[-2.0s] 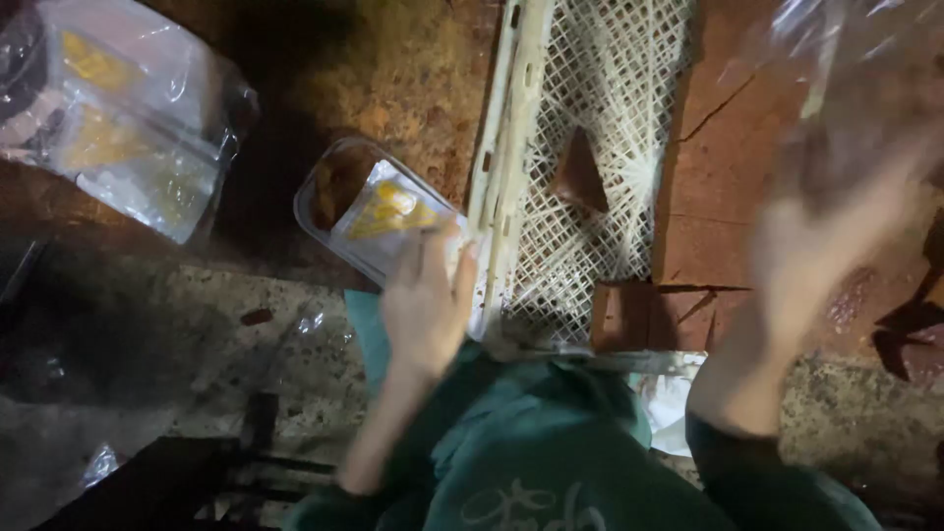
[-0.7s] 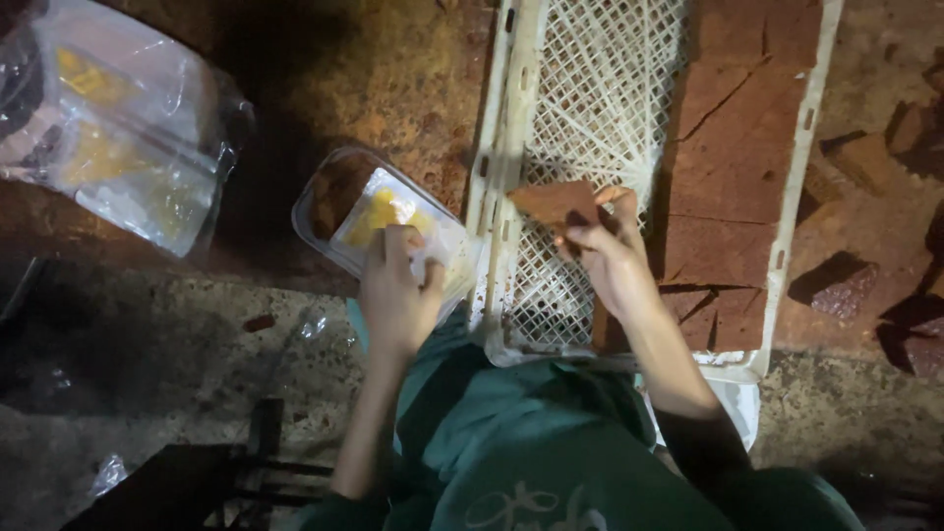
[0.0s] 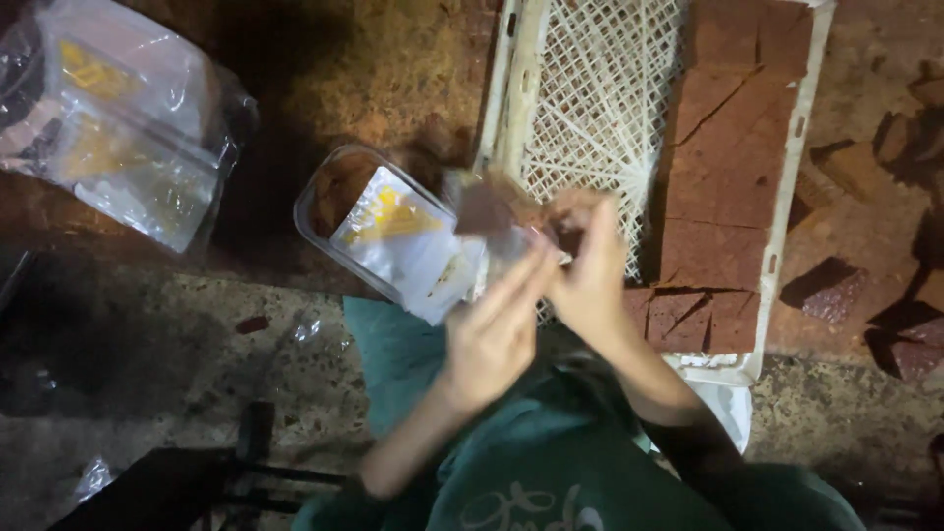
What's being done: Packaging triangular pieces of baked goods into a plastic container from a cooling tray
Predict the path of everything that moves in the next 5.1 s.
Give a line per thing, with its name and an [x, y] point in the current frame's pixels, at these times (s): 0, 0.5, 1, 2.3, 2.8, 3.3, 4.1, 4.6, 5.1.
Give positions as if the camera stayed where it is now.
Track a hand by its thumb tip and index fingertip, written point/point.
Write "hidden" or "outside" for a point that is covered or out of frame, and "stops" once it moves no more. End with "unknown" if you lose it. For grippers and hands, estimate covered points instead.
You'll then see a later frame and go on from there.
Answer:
triangular brown cake piece: [622, 320] [625, 318] [575, 209] [535, 247] [618, 233] hidden hidden hidden hidden
triangular brown cake piece: hidden hidden [550, 208] hidden [548, 220] [542, 218] [449, 261] hidden hidden
clear wrapper with yellow print: [398, 229] [400, 226] [399, 218] [521, 242] [635, 225] hidden hidden hidden hidden
clear wrapper with yellow print: hidden hidden hidden [399, 230] [399, 230] [399, 221] [397, 209] hidden hidden
left hand: [525, 292]/[564, 258] [450, 279]/[447, 252] [460, 245]/[453, 241] [502, 283]/[522, 243] [500, 284]/[512, 267] [466, 248]/[426, 257] [434, 256]/[434, 206] [488, 262]/[485, 235] [459, 260]/[444, 235]
right hand: [530, 225]/[558, 198] [612, 296]/[583, 233] [541, 240]/[565, 163] [585, 270]/[565, 194] [685, 199]/[668, 194] [546, 253]/[554, 208] [475, 290]/[457, 280] [757, 135]/[825, 98] [632, 320]/[740, 284]

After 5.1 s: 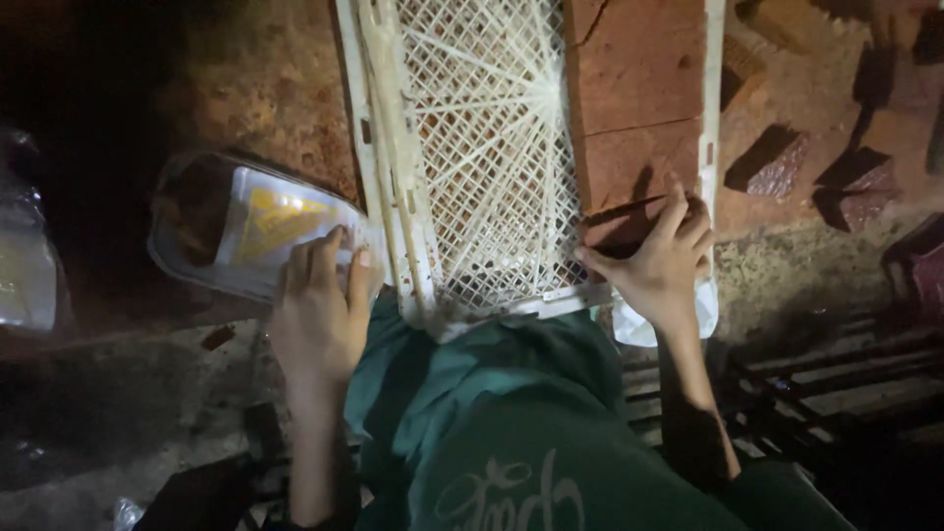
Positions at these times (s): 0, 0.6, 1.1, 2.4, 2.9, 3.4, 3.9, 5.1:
triangular brown cake piece: [637, 229] [508, 167] [536, 163] [378, 267] [649, 71] hidden hidden hidden
triangular brown cake piece: hidden [481, 191] [484, 213] [484, 213] [484, 213] [475, 202] [444, 209] hidden
clear wrapper with yellow print: [283, 224] [285, 225] [284, 231] [306, 214] [634, 1] hidden hidden hidden
left hand: [366, 256]/[340, 232] [375, 237]/[325, 291] [351, 237]/[324, 298] [367, 251]/[341, 188] [382, 271]/[394, 252] [360, 240]/[328, 261] [343, 258]/[319, 254] [373, 249]/[354, 226]
right hand: [579, 257]/[682, 187] [446, 231]/[508, 95] [509, 164]/[557, 116] [402, 313]/[373, 264] [643, 71]/outside [476, 237]/[486, 191] [470, 226]/[482, 158] [651, 44]/outside

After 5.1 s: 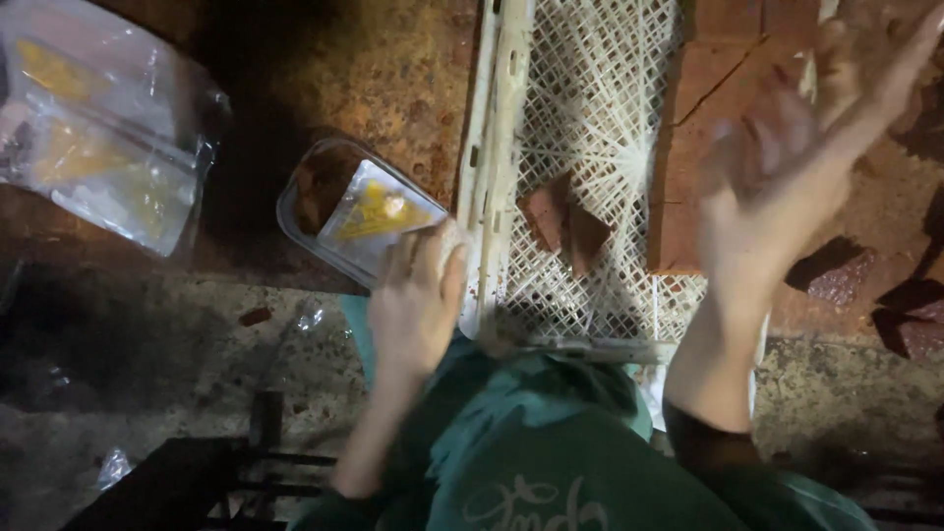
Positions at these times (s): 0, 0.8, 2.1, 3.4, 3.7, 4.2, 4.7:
triangular brown cake piece: [544, 211] [446, 242] hidden hidden hidden hidden hidden
triangular brown cake piece: [586, 236] [586, 236] [478, 238] hidden hidden hidden hidden
triangular brown cake piece: hidden hidden [678, 232] [694, 218] [555, 206] [599, 183] [663, 175]
triangular brown cake piece: hidden hidden hidden hidden [577, 224] [630, 201] [647, 211]
left hand: [459, 248]/[447, 226] [409, 246]/[418, 218] [405, 254]/[399, 255] [405, 246]/[405, 257] [393, 245]/[393, 264] [414, 252]/[426, 227] [415, 254]/[429, 218]
right hand: [750, 128]/[912, 56] [452, 274]/[460, 251] [513, 268]/[518, 250] [678, 239]/[696, 246] [584, 241]/[614, 212] [615, 202]/[657, 179] [685, 169]/[703, 148]

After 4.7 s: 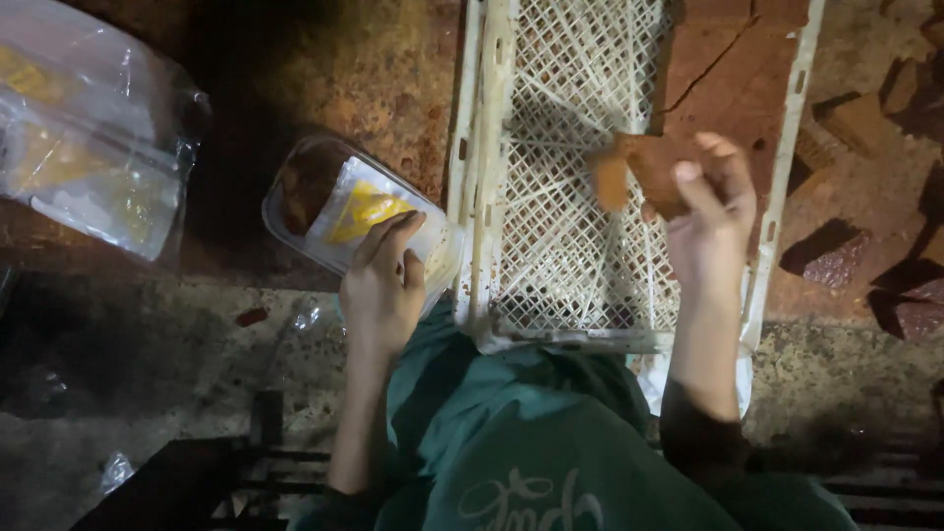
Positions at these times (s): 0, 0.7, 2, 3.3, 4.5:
triangular brown cake piece: [661, 165] [483, 249] [756, 174] hidden hidden
triangular brown cake piece: [645, 203] [679, 223] [679, 223] [443, 250] hidden
clear wrapper with yellow print: [369, 214] [413, 195] [757, 87] hidden hidden
left hand: [410, 252]/[423, 215] [476, 271]/[469, 190] [468, 267]/[462, 255] [399, 250]/[404, 229] [433, 248]/[412, 223]
right hand: [683, 158]/[701, 136] [489, 285]/[473, 255] [767, 158]/[872, 97] [484, 289]/[471, 255] [777, 171]/[900, 110]

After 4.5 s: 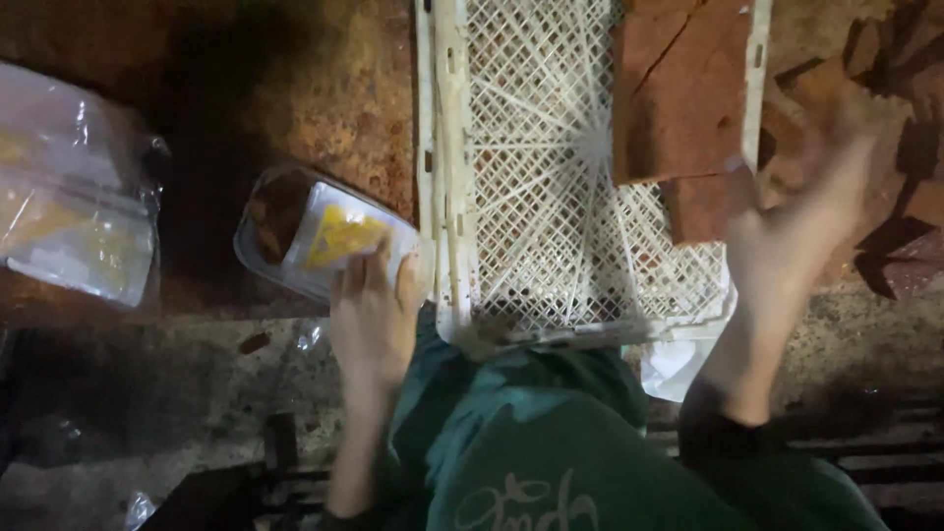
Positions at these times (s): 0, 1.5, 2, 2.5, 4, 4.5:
triangular brown cake piece: [708, 209] [434, 250] [451, 223] hidden hidden hidden
triangular brown cake piece: hidden [554, 193] [554, 193] [559, 199] [508, 203] [512, 205]
clear wrapper with yellow print: [345, 239] [349, 230] [466, 238] hidden hidden hidden
left hand: [409, 262]/[386, 239] [390, 272]/[376, 205] [520, 334]/[557, 301] [421, 250]/[382, 293] [378, 272]/[356, 256] [412, 244]/[375, 282]
right hand: [740, 152]/[849, 82] [448, 282]/[466, 252] [477, 249]/[472, 207] [547, 191]/[590, 177] [526, 216]/[529, 180] [533, 215]/[542, 178]

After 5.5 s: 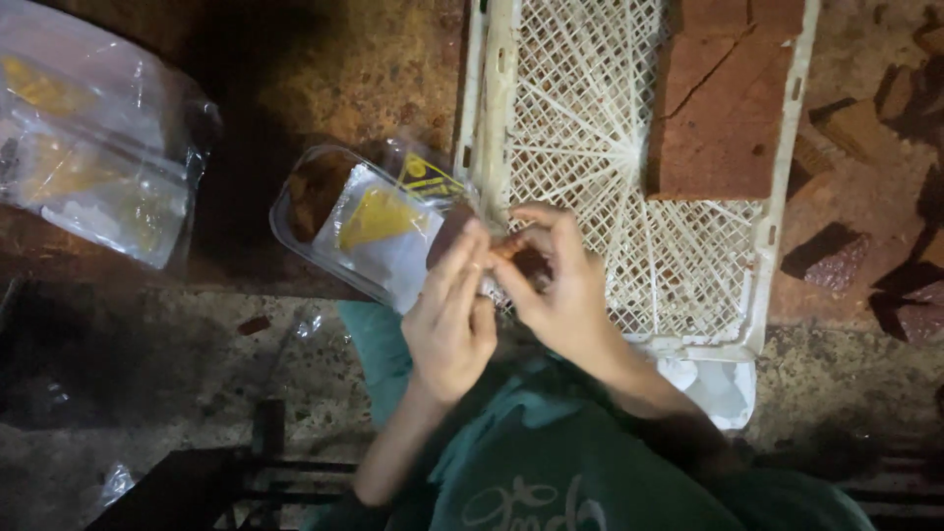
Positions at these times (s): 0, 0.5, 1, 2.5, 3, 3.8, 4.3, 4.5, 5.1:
triangular brown cake piece: [457, 239] [737, 138] hidden hidden hidden hidden hidden hidden hidden
triangular brown cake piece: hidden hidden hidden [478, 269] [610, 217] hidden hidden hidden hidden
triangular brown cake piece: hidden hidden hidden [566, 148] [566, 148] [539, 183] [467, 293] [494, 225] hidden
triangular brown cake piece: hidden hidden hidden [625, 275] [625, 275] [625, 275] [625, 275] [625, 275] [571, 198]
square brown cake piece: hidden hidden hidden [553, 232] [553, 232] [553, 232] [553, 232] [553, 232] [533, 191]
pre-cut brown cake slab: [726, 103] [726, 103] [711, 95] [716, 175] stops
clear wrapper with yellow print: [440, 199] [715, 85] hidden hidden hidden hidden hidden hidden hidden
clear wrapper with yellow print: [381, 224] [381, 224] [387, 228] [414, 223] [605, 237] hidden hidden hidden hidden
clear wrapper with yellow print: hidden hidden hidden hidden [383, 273] [384, 245] [409, 223] [510, 268] hidden
left hand: [468, 278]/[493, 236] [502, 282]/[516, 252] [449, 253]/[405, 289] [442, 283]/[439, 239] [535, 321]/[560, 292] [399, 276]/[393, 278] [461, 288]/[454, 250] [520, 347]/[553, 317] [442, 298]/[440, 271]
right hand: [494, 258]/[512, 219] [704, 152]/[738, 120] [686, 14]/outside [479, 308]/[486, 270] [637, 185]/[635, 156] [539, 188]/[570, 141] [470, 297]/[463, 274] [519, 254]/[519, 202] [522, 235]/[555, 177]

